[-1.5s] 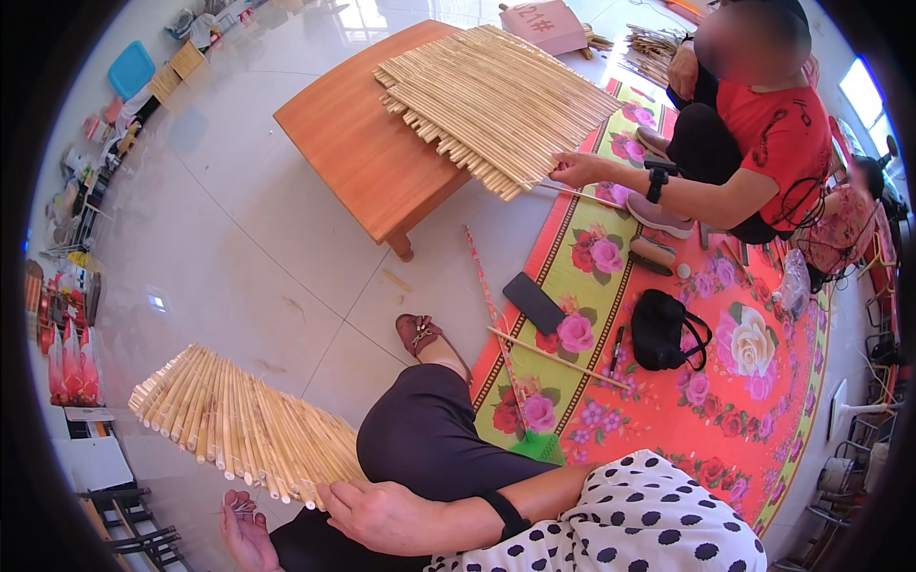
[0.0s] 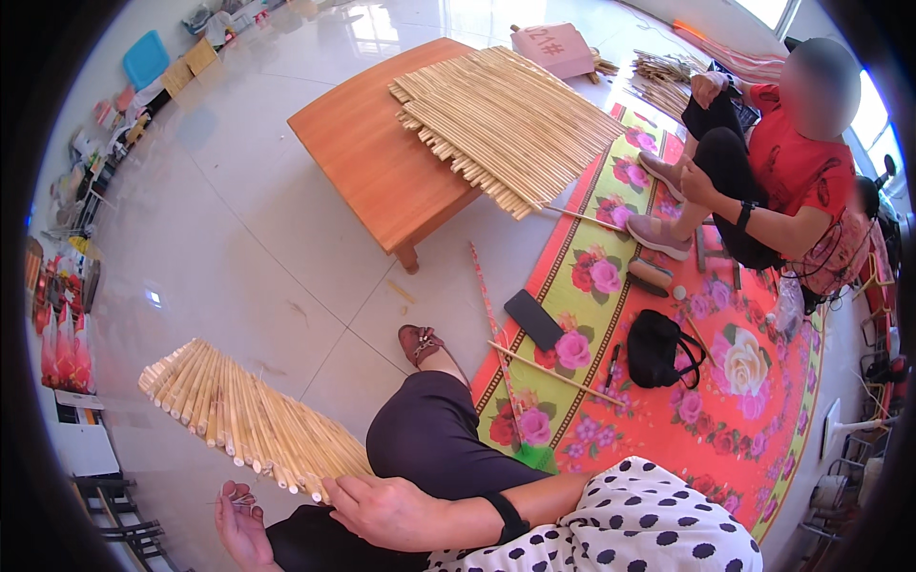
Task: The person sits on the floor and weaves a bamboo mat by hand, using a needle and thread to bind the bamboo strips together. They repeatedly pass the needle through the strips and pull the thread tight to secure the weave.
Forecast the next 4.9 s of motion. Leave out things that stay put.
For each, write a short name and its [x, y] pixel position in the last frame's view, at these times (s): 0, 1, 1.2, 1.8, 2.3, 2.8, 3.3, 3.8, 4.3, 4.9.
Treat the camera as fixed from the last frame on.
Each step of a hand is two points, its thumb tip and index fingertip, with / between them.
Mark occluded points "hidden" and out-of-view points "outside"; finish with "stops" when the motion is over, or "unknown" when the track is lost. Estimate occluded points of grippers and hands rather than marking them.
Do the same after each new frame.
bamboo stick mat: [258, 422] [287, 419] [291, 443] [305, 461] [259, 548] [259, 548] [259, 548] [259, 548] [246, 541] [238, 536]
needle with white thread: [243, 500] [253, 504] [256, 505] outside outside outside outside outside [311, 550] [300, 559]
left hand: [220, 496]/[225, 479] [236, 489]/[226, 472] [244, 501]/[240, 485] outside outside outside outside unknown
right hand: [336, 515]/[325, 481] [354, 474]/[356, 461] [349, 474]/[344, 452] [357, 482]/[353, 463] outside outside outside [344, 509]/[325, 486] [341, 523]/[313, 488] [346, 557]/[306, 519]

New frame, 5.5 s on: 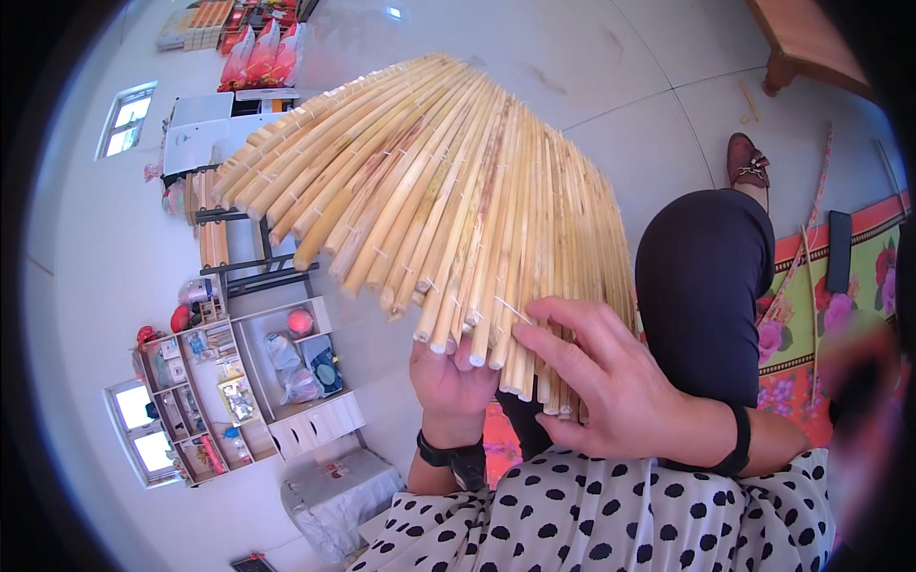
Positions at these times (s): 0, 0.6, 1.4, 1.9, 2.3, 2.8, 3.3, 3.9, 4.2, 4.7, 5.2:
bamboo stick mat: [458, 207] [470, 178] [528, 225] [511, 285] [497, 250] [487, 245] [482, 249] [476, 255] [480, 251] stops
needle with white thread: [510, 307] [531, 287] [457, 329] [563, 343] [595, 290] [602, 289] [603, 290] [604, 289] [605, 288] [599, 291] [593, 304]
left hand: [428, 317]/[452, 298] [457, 305]/[480, 264] [423, 341]/[435, 312] [543, 339]/[537, 336] [572, 323]/[574, 311] [582, 313]/[578, 300] [582, 311]/[579, 302] [582, 313]/[578, 300] [580, 314]/[578, 300] [574, 318]/[574, 299] [575, 332]/[554, 341]
right hand: [548, 416]/[521, 331] [566, 393]/[553, 304] [628, 285]/[631, 216] [671, 322]/[668, 262] [677, 331]/[688, 262] [681, 338]/[692, 260] unknown

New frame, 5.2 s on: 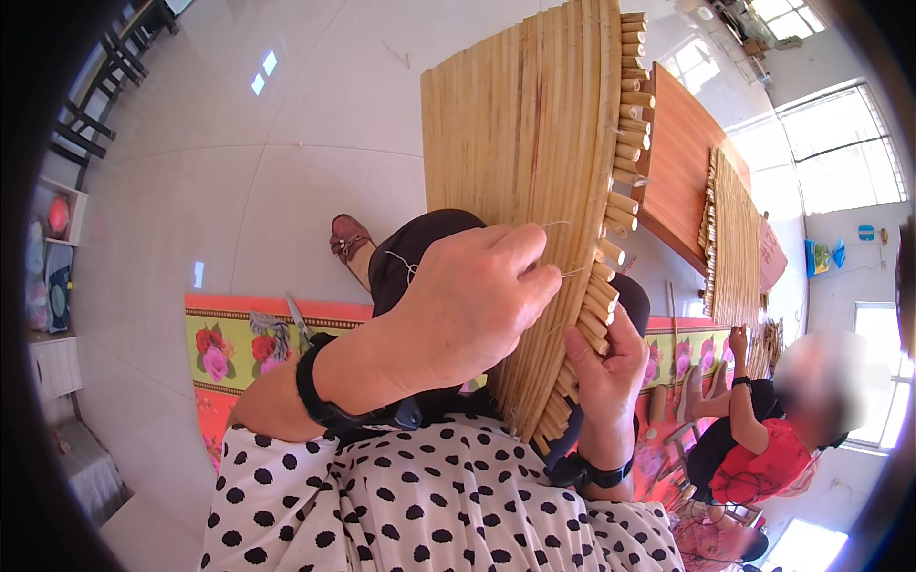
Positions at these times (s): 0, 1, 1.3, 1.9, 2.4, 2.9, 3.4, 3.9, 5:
bamboo stick mat: [538, 193] [413, 218] [405, 221] [384, 210] [390, 207] stops
needle with white thread: [570, 272] [419, 294] [374, 293] [369, 291] [370, 291] [378, 287] [369, 291] [367, 292] [380, 288]
left hand: [529, 293]/[517, 294] [385, 350]/[404, 326] [342, 344]/[351, 333] [344, 340]/[347, 323] [356, 337]/[352, 334] [363, 335]/[359, 329] [350, 351]/[343, 343] [339, 351]/[342, 340] [357, 332]/[364, 317]
right hand: [565, 332]/[587, 280] [462, 422]/[459, 318] [448, 415]/[428, 308] [435, 433]/[412, 303] [440, 426]/[419, 300] stops

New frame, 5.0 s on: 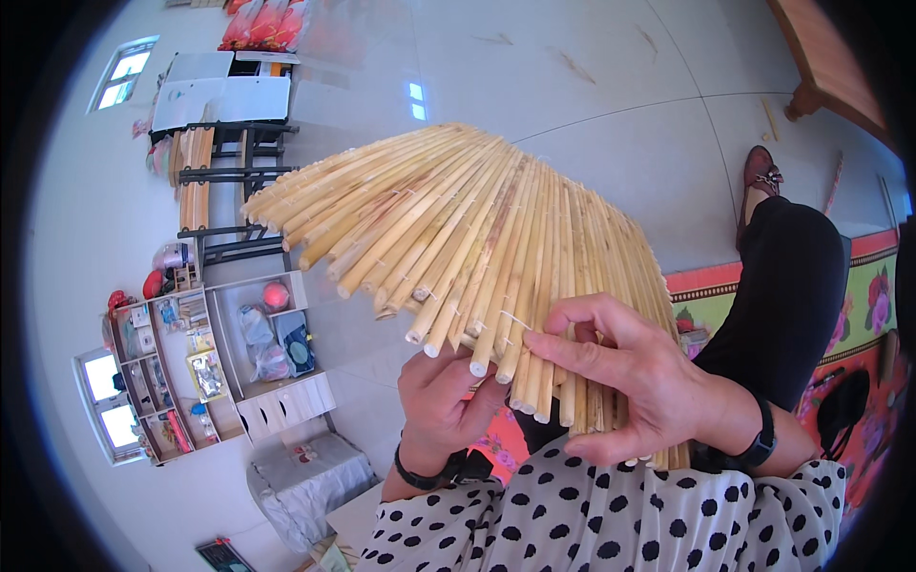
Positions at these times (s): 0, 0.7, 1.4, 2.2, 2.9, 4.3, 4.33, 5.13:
bamboo stick mat: [484, 250] [480, 250] [477, 248] [522, 246] [530, 183] [532, 181] [532, 182] [505, 189]
needle with white thread: [514, 319] [519, 321] [533, 315] [544, 331] [566, 312] [575, 308] stops
left hand: [500, 363]/[494, 355] [504, 373]/[499, 361] [510, 365]/[513, 344] [520, 348]/[522, 325] [544, 350]/[545, 328] [562, 352]/[555, 325] [562, 352]/[555, 325] [554, 341]/[555, 328]
right hand: [569, 454]/[532, 340] [572, 448]/[538, 339] [580, 440]/[544, 338] [620, 434]/[590, 302] [663, 406]/[643, 254] [664, 395]/[643, 251] [662, 395]/[642, 251] [649, 431]/[614, 271]

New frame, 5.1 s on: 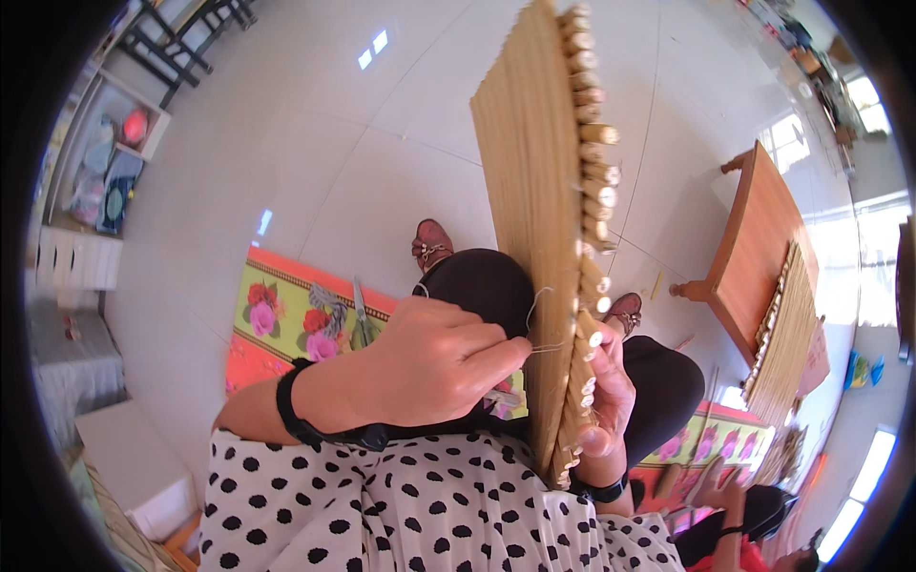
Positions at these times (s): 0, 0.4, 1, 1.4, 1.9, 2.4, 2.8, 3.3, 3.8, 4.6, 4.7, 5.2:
bamboo stick mat: [551, 222] [506, 225] [523, 237] [520, 237] [525, 240] [550, 255] [553, 271] [549, 273] [556, 274] [527, 312] [518, 309] [498, 310]
needle with white thread: [542, 346] [468, 357] [445, 374] [449, 379] hidden hidden hidden hidden hidden [391, 286] stops
left hand: [500, 359]/[520, 350] [450, 362]/[459, 350] [434, 360]/[451, 348] [440, 352]/[451, 347] [456, 349]/[456, 349] [393, 332]/[395, 325] [420, 284]/[405, 269] [447, 274]/[427, 252] [458, 275]/[467, 232] [437, 284]/[545, 244] [425, 286]/[522, 249] [417, 237]/[434, 233]
right hand: [588, 452]/[586, 330] [512, 441]/[529, 337] [509, 452]/[530, 337] [506, 452]/[522, 337] [507, 444]/[526, 340] [499, 435]/[521, 329] [468, 396]/[496, 293] [453, 357]/[478, 279] [455, 357]/[483, 281] [461, 376]/[474, 309] [458, 377]/[471, 317] [468, 404]/[491, 358]

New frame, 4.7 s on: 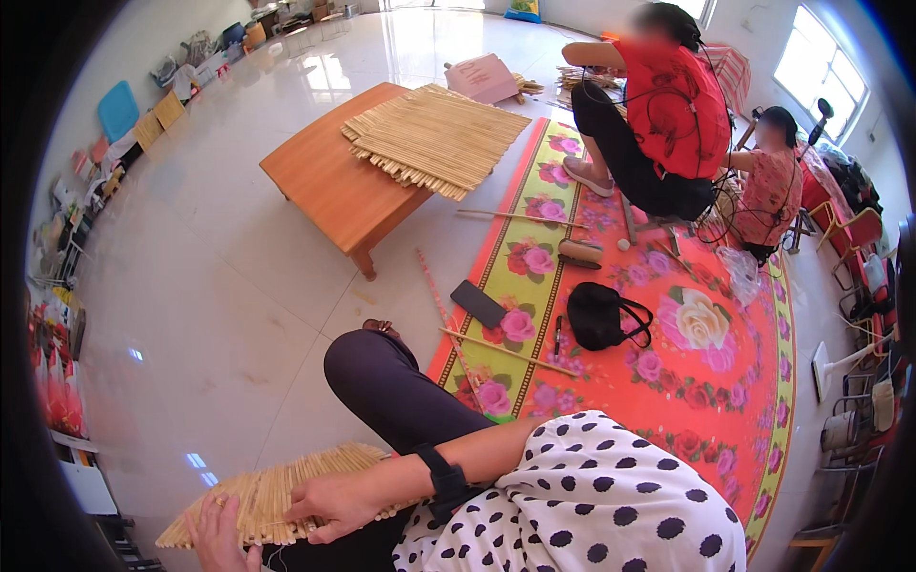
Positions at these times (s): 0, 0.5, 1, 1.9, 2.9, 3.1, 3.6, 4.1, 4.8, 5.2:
bamboo stick mat: [279, 496] [282, 506] [247, 472] [296, 337] [255, 393] [264, 377] [259, 396] [236, 412] [238, 420] [235, 420]
needle with white thread: [275, 556] [275, 556] [275, 556] hidden hidden hidden hidden [330, 492] [331, 522] [339, 510]
left hand: [254, 545]/[229, 498] [237, 538]/[231, 531] [231, 526]/[219, 525] [359, 452]/[330, 434] [382, 460]/[340, 455] [379, 463]/[338, 458] [301, 477]/[295, 470] [301, 486]/[303, 487] [297, 550]/[290, 549] [303, 495]/[284, 468]
right hand: [318, 542]/[293, 520] [360, 534]/[327, 512] [330, 501]/[297, 478] [318, 366]/[318, 359] [291, 422]/[282, 400] [330, 425]/[321, 395] [323, 435]/[338, 428] [317, 488]/[316, 468] [320, 483]/[310, 465] [320, 484]/[304, 461]

